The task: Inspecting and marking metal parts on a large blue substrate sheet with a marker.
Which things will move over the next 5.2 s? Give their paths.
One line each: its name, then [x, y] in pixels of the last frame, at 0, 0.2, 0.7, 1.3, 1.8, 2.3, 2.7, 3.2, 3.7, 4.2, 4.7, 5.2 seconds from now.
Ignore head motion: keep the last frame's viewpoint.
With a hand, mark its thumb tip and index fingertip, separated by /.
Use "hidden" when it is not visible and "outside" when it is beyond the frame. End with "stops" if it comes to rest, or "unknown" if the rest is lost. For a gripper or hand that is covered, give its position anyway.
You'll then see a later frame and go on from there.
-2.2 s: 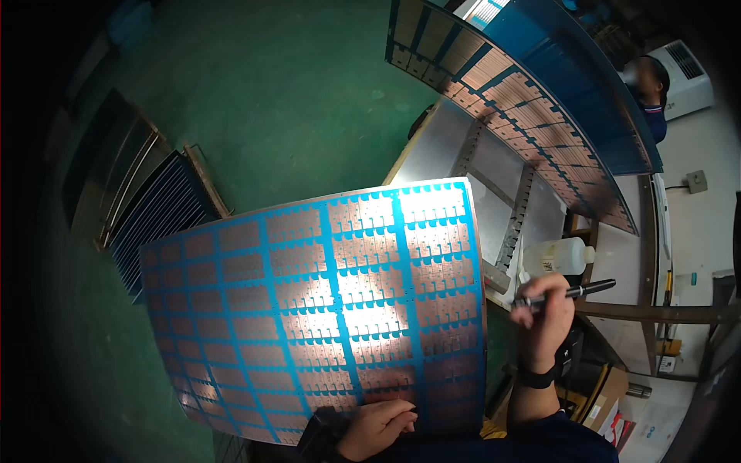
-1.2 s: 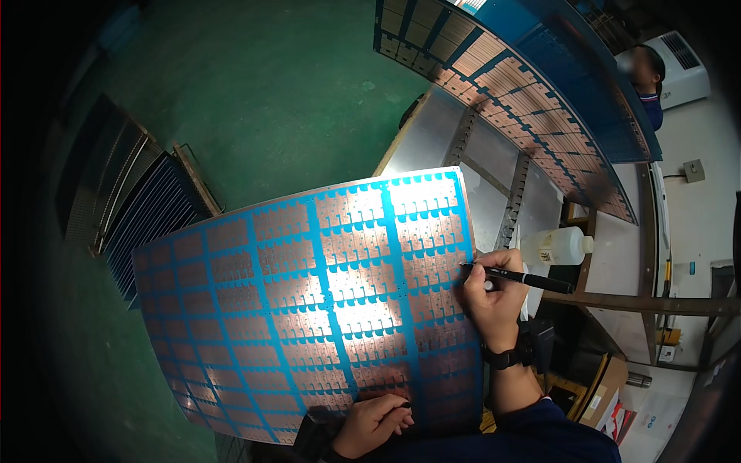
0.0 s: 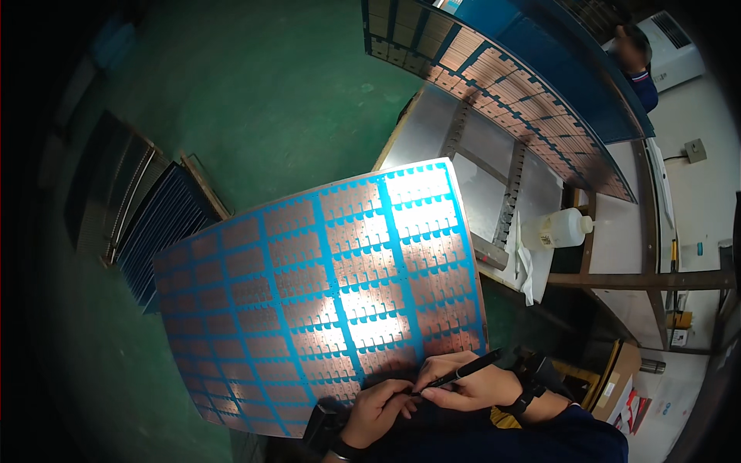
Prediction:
blue and copper patterned sheet: [318, 303] [317, 304] [323, 303] [336, 315] [296, 314] [258, 321] hidden outside [140, 439] [164, 443] [174, 428] [172, 401]
black marker pen: [461, 372] [464, 372] [440, 384] [529, 229] hidden hidden hidden hidden hidden hidden hidden hidden
left hand: [405, 394]/[411, 386] [406, 395]/[411, 387] [404, 396]/[413, 386] [419, 397]/[424, 390] [418, 392]/[422, 383] [380, 407]/[392, 397] unknown
right hand: [426, 394]/[420, 390] [429, 397]/[422, 388] [414, 405]/[413, 394] [519, 245]/[524, 258] [476, 271]/[458, 278] [492, 282]/[466, 275] [646, 388]/[636, 332] outside [491, 196]/[455, 160] [470, 214]/[445, 245] [458, 217]/[436, 240] [428, 222]/[420, 246]

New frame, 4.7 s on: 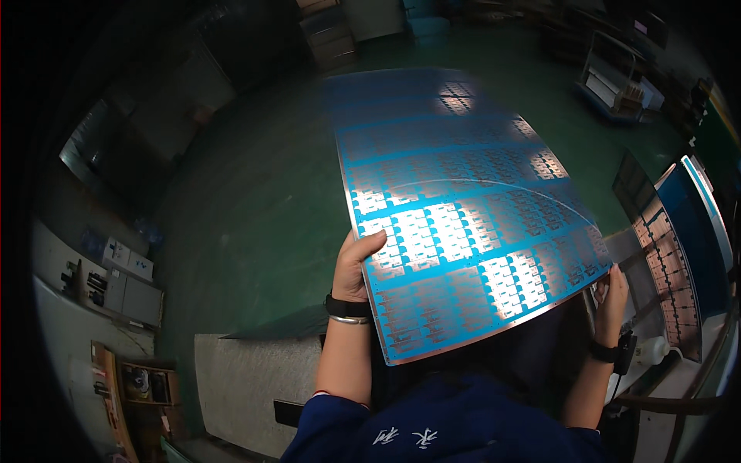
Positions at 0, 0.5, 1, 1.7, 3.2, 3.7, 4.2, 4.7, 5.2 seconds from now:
blue and copper patterned sheet: [463, 214] [453, 215] [457, 218] [475, 215] [536, 194] [561, 193] [501, 165] [485, 172] [602, 166]
left hand: [380, 233]/[387, 211] [390, 234]/[398, 215] [389, 234]/[397, 218] [366, 239]/[373, 223] [342, 244]/[361, 233] [341, 245]/[368, 231] [371, 244]/[379, 223] [436, 240]/[444, 221] [267, 297]/[270, 288]
right hand: [617, 265]/[603, 272] [601, 273]/[590, 283] [601, 277]/[592, 287] [610, 277]/[596, 281] [609, 285]/[589, 279] [607, 287]/[587, 275] [589, 293]/[552, 274] [569, 269]/[553, 264] [685, 234]/[675, 221]

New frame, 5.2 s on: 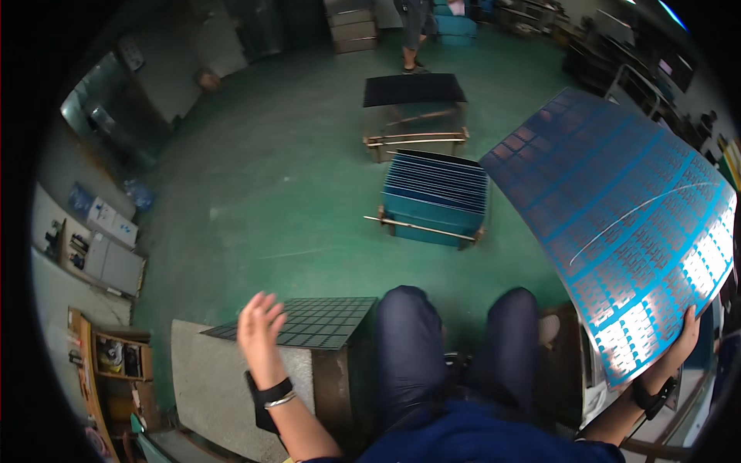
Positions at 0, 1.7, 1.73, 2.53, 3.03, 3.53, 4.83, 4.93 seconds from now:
blue and copper patterned sheet: [631, 220] [574, 257] [574, 257] [558, 267] [611, 266] stops
blue and copper patterned sheet: [313, 322] [313, 322] [313, 322] [293, 325] [289, 326] [284, 325] [369, 171] [362, 186]
left hand: [257, 308]/[260, 296] [258, 340]/[243, 343] [258, 341]/[240, 344] [274, 350]/[262, 348] [305, 344]/[286, 338] [313, 347]/[290, 341] [315, 287]/[290, 259] [298, 297]/[275, 268]
right hand: [694, 307]/[686, 292] [599, 255]/[597, 262] [599, 256]/[598, 264] [619, 254]/[624, 251] [353, 353]/[336, 331] [329, 295]/[319, 288] [476, 279]/[465, 281] [496, 259]/[487, 265]

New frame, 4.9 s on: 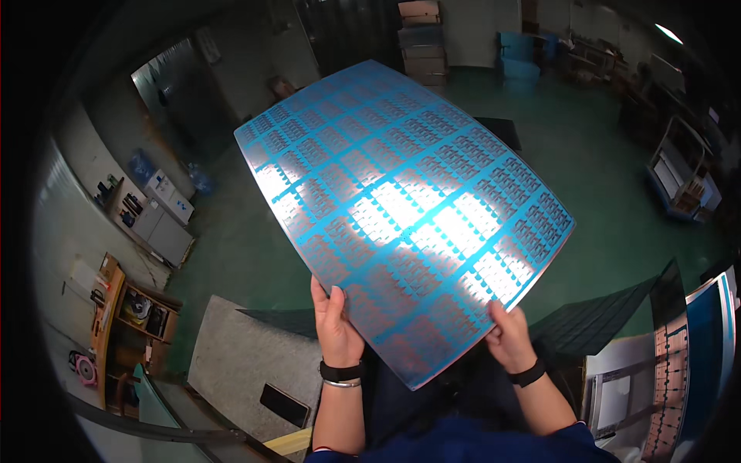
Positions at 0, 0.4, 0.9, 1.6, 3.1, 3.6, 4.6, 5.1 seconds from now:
blue and copper patterned sheet: [408, 214] [403, 251] [401, 264] [398, 265] [394, 267] [393, 258] [452, 274] [453, 281]
left hand: [335, 287]/[323, 262] [285, 294]/[283, 270] [280, 300]/[280, 278] [275, 300]/[276, 277] [264, 308]/[266, 284] [251, 325]/[268, 298] [314, 352]/[323, 338] [304, 350]/[315, 336]
right hand: [507, 294]/[499, 299] [574, 267]/[565, 256] [560, 274]/[557, 262] [556, 277]/[553, 264] [549, 269]/[532, 256] [514, 224]/[497, 225] [548, 255]/[521, 251] [549, 266]/[520, 263]

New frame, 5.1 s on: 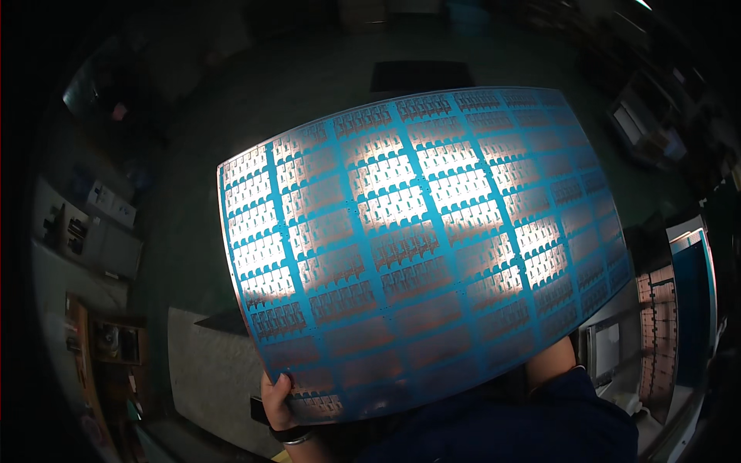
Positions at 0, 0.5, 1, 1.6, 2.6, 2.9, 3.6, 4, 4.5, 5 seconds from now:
blue and copper patterned sheet: [431, 249] [434, 256] [337, 191] [362, 227] [374, 246] [382, 225] [440, 244] [466, 213] [464, 203] [475, 218]
left hand: [281, 375]/[287, 351] [196, 360]/[216, 330] [340, 332]/[330, 299] [292, 336]/[289, 298] [297, 319]/[297, 287] [310, 312]/[310, 276] [319, 296]/[329, 267] [233, 366]/[223, 367] [253, 382]/[240, 383] [289, 394]/[256, 403]
right hand: [541, 224]/[507, 221] [603, 189]/[581, 186] [526, 222]/[516, 221] [551, 227]/[537, 216] [550, 239]/[537, 227] [558, 241]/[546, 240] [578, 217]/[563, 220] [581, 216]/[565, 213] [587, 216]/[575, 204] [578, 218]/[558, 222]

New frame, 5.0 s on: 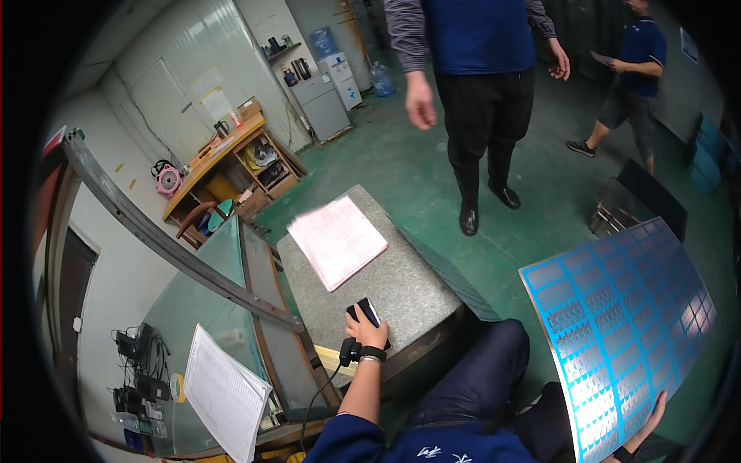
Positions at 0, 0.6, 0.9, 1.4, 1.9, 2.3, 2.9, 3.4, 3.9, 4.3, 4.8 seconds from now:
blue and copper patterned sheet: [619, 336] [632, 331] [636, 332] [636, 327] [639, 287] [595, 321] [579, 331] [576, 325] stops
black smartphone: [367, 318] [325, 258] [330, 253] [337, 258] [339, 267] stops
left hand: [384, 324]/[355, 304] [343, 267]/[320, 258] [342, 264]/[326, 252] [358, 250]/[353, 238] [544, 326]/[550, 299] [483, 312]/[488, 282] [480, 317]/[484, 289] [489, 321]/[495, 297] [490, 323]/[498, 298] [491, 323]/[498, 295] [489, 328]/[496, 298]
right hand: [665, 392]/[654, 385] [671, 391]/[664, 386] [671, 401]/[666, 392] [665, 405]/[660, 392] [636, 389]/[628, 387] [665, 425]/[665, 418] [653, 437]/[654, 425] [650, 435]/[646, 425] [648, 436]/[644, 427] stops

